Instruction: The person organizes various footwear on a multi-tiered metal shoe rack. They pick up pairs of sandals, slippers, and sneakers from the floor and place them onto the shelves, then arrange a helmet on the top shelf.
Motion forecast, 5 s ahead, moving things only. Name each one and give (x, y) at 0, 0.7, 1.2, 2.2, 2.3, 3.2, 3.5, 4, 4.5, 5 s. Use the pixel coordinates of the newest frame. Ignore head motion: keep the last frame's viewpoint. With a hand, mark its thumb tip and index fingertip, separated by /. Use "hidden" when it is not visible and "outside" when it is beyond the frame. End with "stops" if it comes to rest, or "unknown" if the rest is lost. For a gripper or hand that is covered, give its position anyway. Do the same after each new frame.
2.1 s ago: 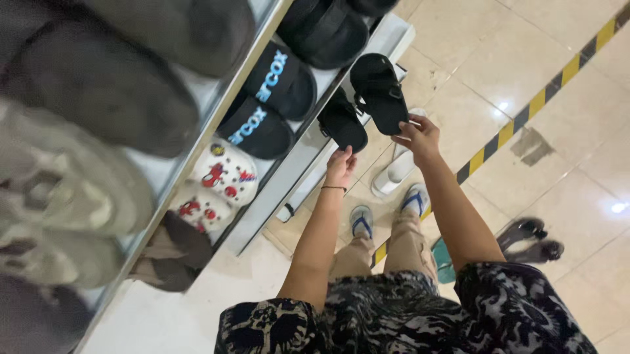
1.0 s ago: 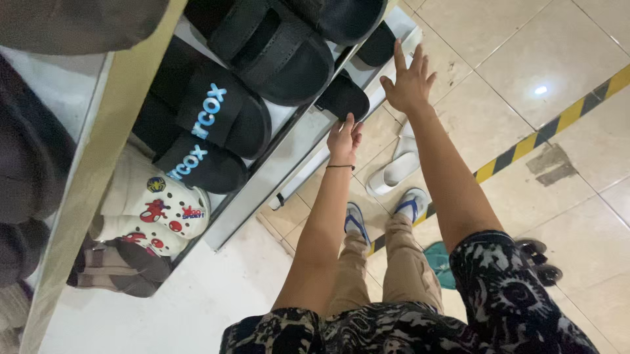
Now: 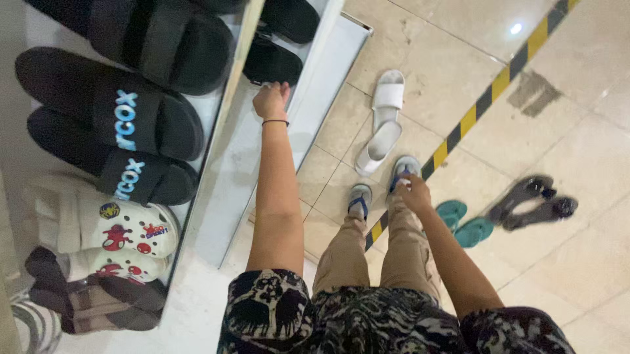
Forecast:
green flip-flop: (449, 214) (449, 214) (449, 214) (440, 220) (444, 222) (343, 242) (276, 217) (250, 165) (255, 149) (258, 145)
green flip-flop: (472, 232) (472, 232) (472, 232) (459, 238) (460, 239) (394, 227) (314, 187) (256, 143) (261, 119) (260, 121)
left hand: (278, 80)/(277, 80) (376, 239)/(372, 229) (411, 239)/(412, 230) (414, 238)/(413, 231) (415, 240)/(415, 233) (346, 260)/(345, 251) (305, 234)/(305, 227) (266, 177)/(267, 170) (264, 159)/(264, 154) (265, 153)/(265, 150)
right hand: (399, 183)/(399, 175) (402, 250)/(408, 247) (431, 282)/(434, 281) (436, 253)/(440, 251) (433, 254)/(438, 252) (398, 269)/(401, 258) (354, 218)/(350, 205) (278, 144)/(281, 135) (281, 112)/(284, 110) (279, 128)/(280, 116)

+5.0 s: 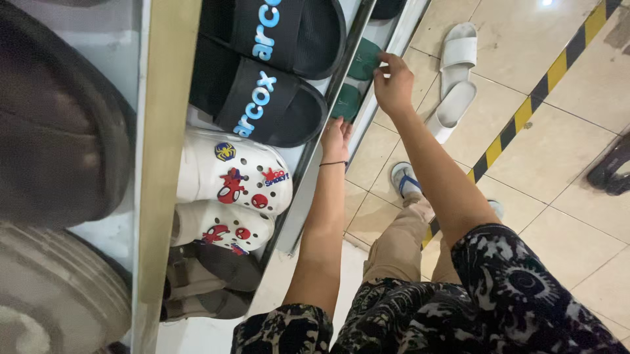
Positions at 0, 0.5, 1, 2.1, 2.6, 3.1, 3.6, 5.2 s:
green flip-flop: (345, 101) (332, 94) stops
dark glossy jelly sandal: (609, 162) (609, 162) (609, 162) (602, 157) (602, 161) (514, 158) (334, 177) (299, 163)
dark glossy jelly sandal: (620, 183) (620, 183) (620, 183) (621, 178) outside (561, 140) (361, 155) (313, 132)
left hand: (341, 118)/(339, 116) (401, 153)/(393, 144) (525, 196)/(519, 189) (577, 181)/(562, 173) (571, 197)/(553, 194) (507, 203)/(499, 193) (374, 206)/(366, 198) (443, 170)/(431, 168)
right hand: (379, 71)/(380, 57) (443, 140)/(444, 133) (596, 222)/(596, 218) (592, 192)/(596, 194) (607, 207)/(610, 208) (578, 197)/(585, 179) (410, 183)/(408, 165) (516, 136)/(518, 134)

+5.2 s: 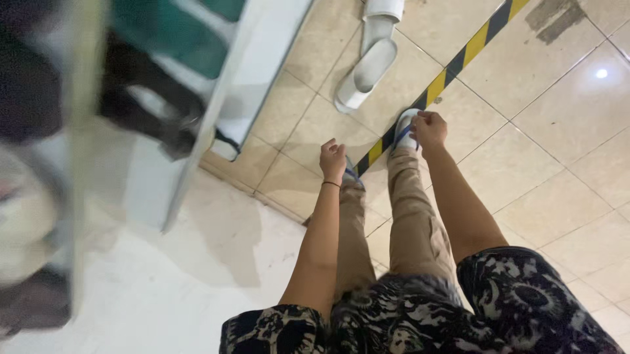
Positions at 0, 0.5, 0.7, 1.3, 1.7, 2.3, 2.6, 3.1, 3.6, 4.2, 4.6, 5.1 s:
white slide sandal: (366, 75) (368, 72) (370, 74) (365, 121) (328, 182) (244, 302) (216, 300) outside (216, 312) (190, 263) (176, 200) (137, 220)
white slide sandal: (381, 15) (381, 15) (387, 26) (411, 68) (403, 129) outside outside outside (184, 302) (159, 266) (160, 204) (121, 228)
left hand: (344, 145)/(334, 140) (357, 101)/(341, 107) (351, 95)/(341, 103) (331, 141)/(331, 136) (289, 203)/(287, 186) (221, 312)/(209, 293) (208, 301)/(203, 291) outside (226, 318)/(231, 297) (228, 285)/(234, 264) (236, 310)/(244, 291) (227, 305)/(235, 284)

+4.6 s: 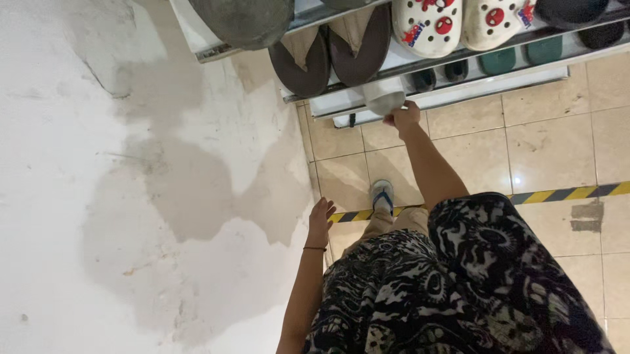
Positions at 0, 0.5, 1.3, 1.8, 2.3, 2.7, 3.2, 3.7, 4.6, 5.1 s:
white slide sandal: (385, 100) (381, 75) stops
white slide sandal: (383, 92) (380, 67) stops
grey ankle boot: (241, 20) (241, 20) (241, 20) (241, 20) (241, 20) outside outside outside (520, 203) (531, 195)
grey ankle boot: outside outside outside outside outside outside outside outside outside (591, 217)
left hand: (323, 201)/(325, 198) (341, 188)/(343, 184) (414, 244)/(417, 237) (396, 270)/(402, 265) (357, 182)/(355, 157) (254, 9)/outside outside outside (488, 245)/(453, 196) (501, 229)/(468, 216)
right hand: (391, 107)/(397, 100) (392, 132)/(388, 124) (488, 266)/(483, 255) (468, 280)/(462, 271) (444, 184)/(435, 174) outside outside outside outside (561, 260)/(565, 257)

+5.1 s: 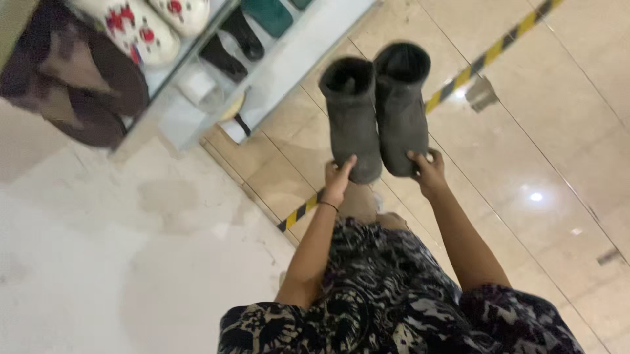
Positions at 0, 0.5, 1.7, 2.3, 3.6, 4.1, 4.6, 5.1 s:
grey ankle boot: (352, 118) (339, 54) (339, 30) (337, 24) stops
grey ankle boot: (402, 108) (371, 27) outside stops
dark grey lace-up sneaker: hidden hidden hidden hidden outside outside outside (333, 80)
dark grey lace-up sneaker: hidden hidden hidden hidden hidden outside outside (364, 72)
left hand: (355, 157)/(338, 161) (344, 76)/(344, 86) (331, 30)/(320, 42) (369, 60)/(365, 67) outside outside (433, 28)/(419, 17) (345, 125)/(345, 127)
right hand: (409, 153)/(423, 148) (383, 57)/(395, 57) (356, 9)/outside (381, 56)/(381, 56) outside outside (516, 15)/(524, 8) (380, 113)/(382, 116)

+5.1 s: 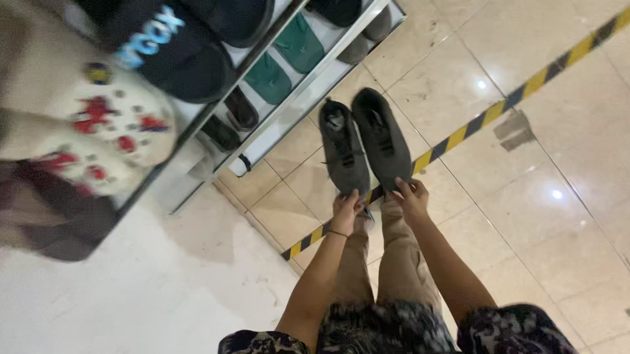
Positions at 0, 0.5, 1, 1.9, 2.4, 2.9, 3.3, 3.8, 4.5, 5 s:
dark grey lace-up sneaker: (344, 148) (308, 103) (306, 94) (299, 99) (299, 99) (299, 99) (299, 99) (299, 99) hidden hidden
dark grey lace-up sneaker: (382, 138) (331, 80) (326, 74) (323, 76) stops
dark grey slip-on shoe: hidden hidden hidden hidden hidden hidden outside (297, 274) (273, 167) (279, 133)
dark grey slip-on shoe: hidden hidden hidden hidden hidden hidden hidden (379, 272) (310, 173) (311, 148)
left hand: (357, 190)/(356, 189) (318, 112)/(319, 114) (313, 97)/(309, 99) (298, 143)/(294, 126) outside outside (23, 145)/(25, 59) (325, 305)/(319, 277) (296, 189)/(297, 186) (293, 145)/(294, 143)
right hand: (398, 180)/(401, 179) (339, 88)/(344, 89) (333, 79)/(342, 73) (340, 117)/(336, 117) unknown

